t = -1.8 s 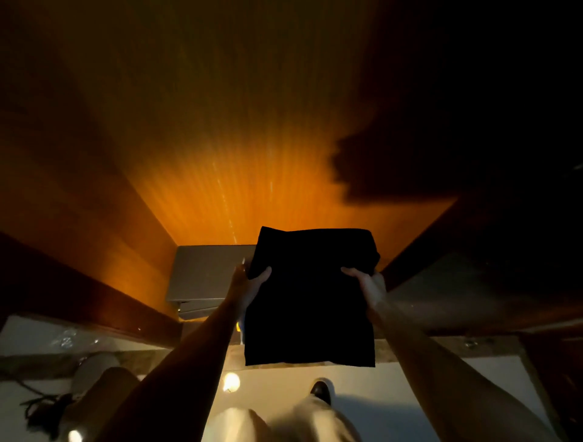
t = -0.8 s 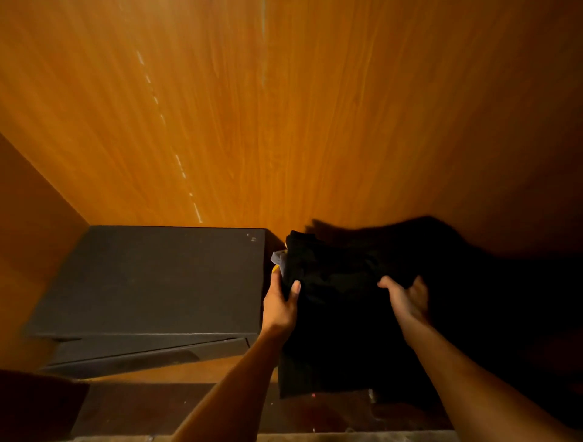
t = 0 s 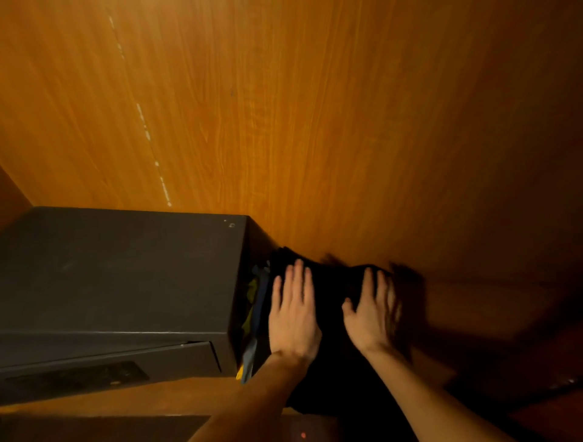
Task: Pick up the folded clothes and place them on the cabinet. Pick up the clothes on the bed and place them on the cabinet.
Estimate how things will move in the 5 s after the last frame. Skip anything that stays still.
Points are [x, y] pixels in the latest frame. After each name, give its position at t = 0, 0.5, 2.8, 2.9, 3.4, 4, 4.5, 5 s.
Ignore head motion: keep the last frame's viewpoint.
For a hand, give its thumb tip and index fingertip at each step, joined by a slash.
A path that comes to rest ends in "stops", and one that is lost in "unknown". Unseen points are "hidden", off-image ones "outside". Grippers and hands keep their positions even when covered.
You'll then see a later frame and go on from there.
stack of folded black clothes: [330, 328] [318, 323] hidden hidden hidden hidden hidden hidden
left hand: [306, 313]/[301, 272] [317, 327]/[303, 305] unknown
right hand: [346, 300]/[370, 270] [323, 313]/[331, 290] unknown

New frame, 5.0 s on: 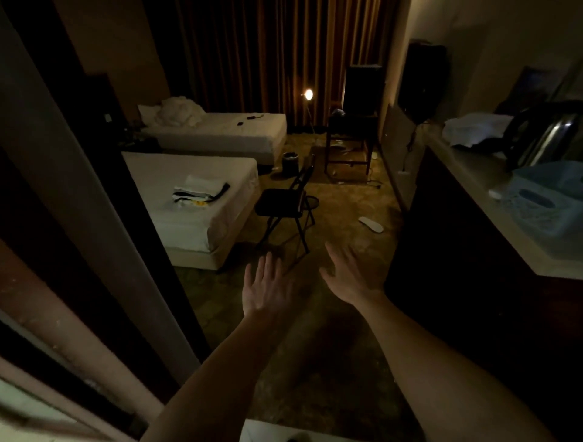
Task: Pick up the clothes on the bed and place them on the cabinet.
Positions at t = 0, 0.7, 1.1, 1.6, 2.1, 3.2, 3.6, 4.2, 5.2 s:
left hand: [294, 277]/[278, 255] [274, 201]/[263, 191] [263, 175]/[249, 169] [237, 166]/[226, 164] [211, 155]/[200, 155] [192, 155]/[182, 159] [187, 164]/[177, 168] [197, 185]/[188, 193] [201, 184]/[195, 192]
right hand: [318, 267]/[327, 239] [294, 193]/[299, 177] [280, 169]/[280, 155] [251, 154]/[251, 146] [225, 143]/[225, 137] [202, 145]/[199, 141] [198, 155]/[195, 152] [201, 179]/[206, 174] [200, 180]/[197, 179]

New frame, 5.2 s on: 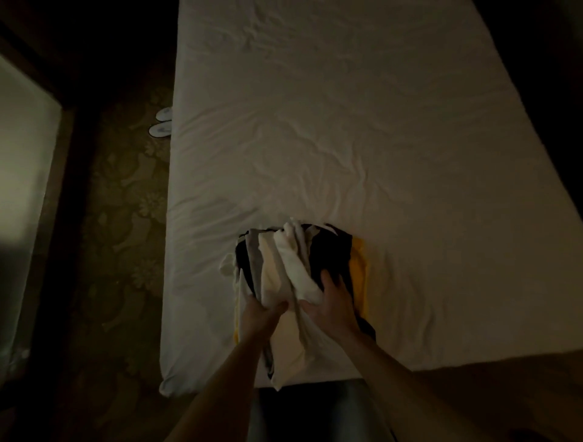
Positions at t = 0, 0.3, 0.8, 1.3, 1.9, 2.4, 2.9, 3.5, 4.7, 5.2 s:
folded clothes stack with white top: [296, 296] [293, 296] [309, 295] [309, 297] [319, 306] [324, 309] [327, 315] [345, 313] [283, 268] [132, 274]
left hand: [289, 302]/[264, 292] [289, 302]/[270, 293] [300, 305]/[277, 282] [286, 304]/[275, 290] [292, 303]/[279, 290] [296, 309]/[281, 289] [311, 310]/[287, 299] [313, 308]/[313, 310] [236, 268]/[242, 271] [51, 290]/[54, 298]
right hand: [299, 297]/[321, 266] [292, 302]/[321, 269] [317, 290]/[341, 283] [319, 291]/[343, 277] [323, 299]/[342, 293] [330, 305]/[348, 298] [336, 308]/[353, 298] [372, 290]/[373, 286] [314, 241]/[317, 235] [130, 245]/[147, 236]

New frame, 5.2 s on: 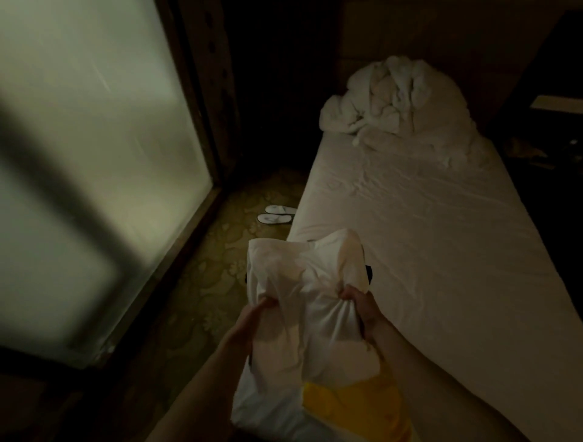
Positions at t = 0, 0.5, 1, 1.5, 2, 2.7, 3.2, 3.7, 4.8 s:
folded clothes stack with white top: [309, 310] [206, 297] [87, 364] outside outside outside hidden hidden outside
left hand: [273, 304]/[277, 307] [168, 290]/[169, 291] [10, 386]/[26, 396] outside unknown
right hand: [338, 296]/[335, 295] [232, 271]/[235, 267] [99, 319]/[102, 303] outside outside unknown

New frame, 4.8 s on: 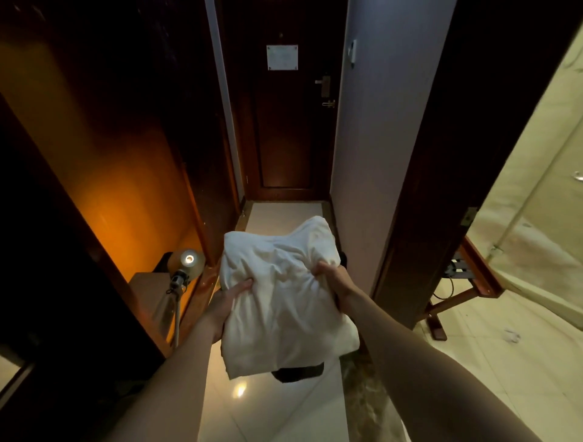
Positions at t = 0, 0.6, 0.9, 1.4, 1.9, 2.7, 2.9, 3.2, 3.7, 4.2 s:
folded clothes stack with white top: [284, 299] [266, 208] [268, 184] [250, 161] [204, 156] [169, 165] [168, 177] [169, 201] [176, 240] [180, 255]
left hand: [255, 280]/[249, 278] [250, 204]/[244, 209] [252, 182]/[244, 191] [234, 168]/[226, 180] [189, 167]/[188, 178] [160, 181]/[158, 192] [161, 194]/[161, 202] [162, 213]/[162, 223] [169, 252]/[165, 258] [168, 269]/[162, 275]
right hand: [312, 270]/[311, 267] [288, 199]/[287, 204] [284, 178]/[284, 182] [259, 161]/[259, 158] [209, 157]/[208, 160] [165, 168]/[164, 172] [163, 178]/[163, 183] [163, 202]/[166, 205] [172, 240]/[176, 241] [173, 253]/[175, 257]

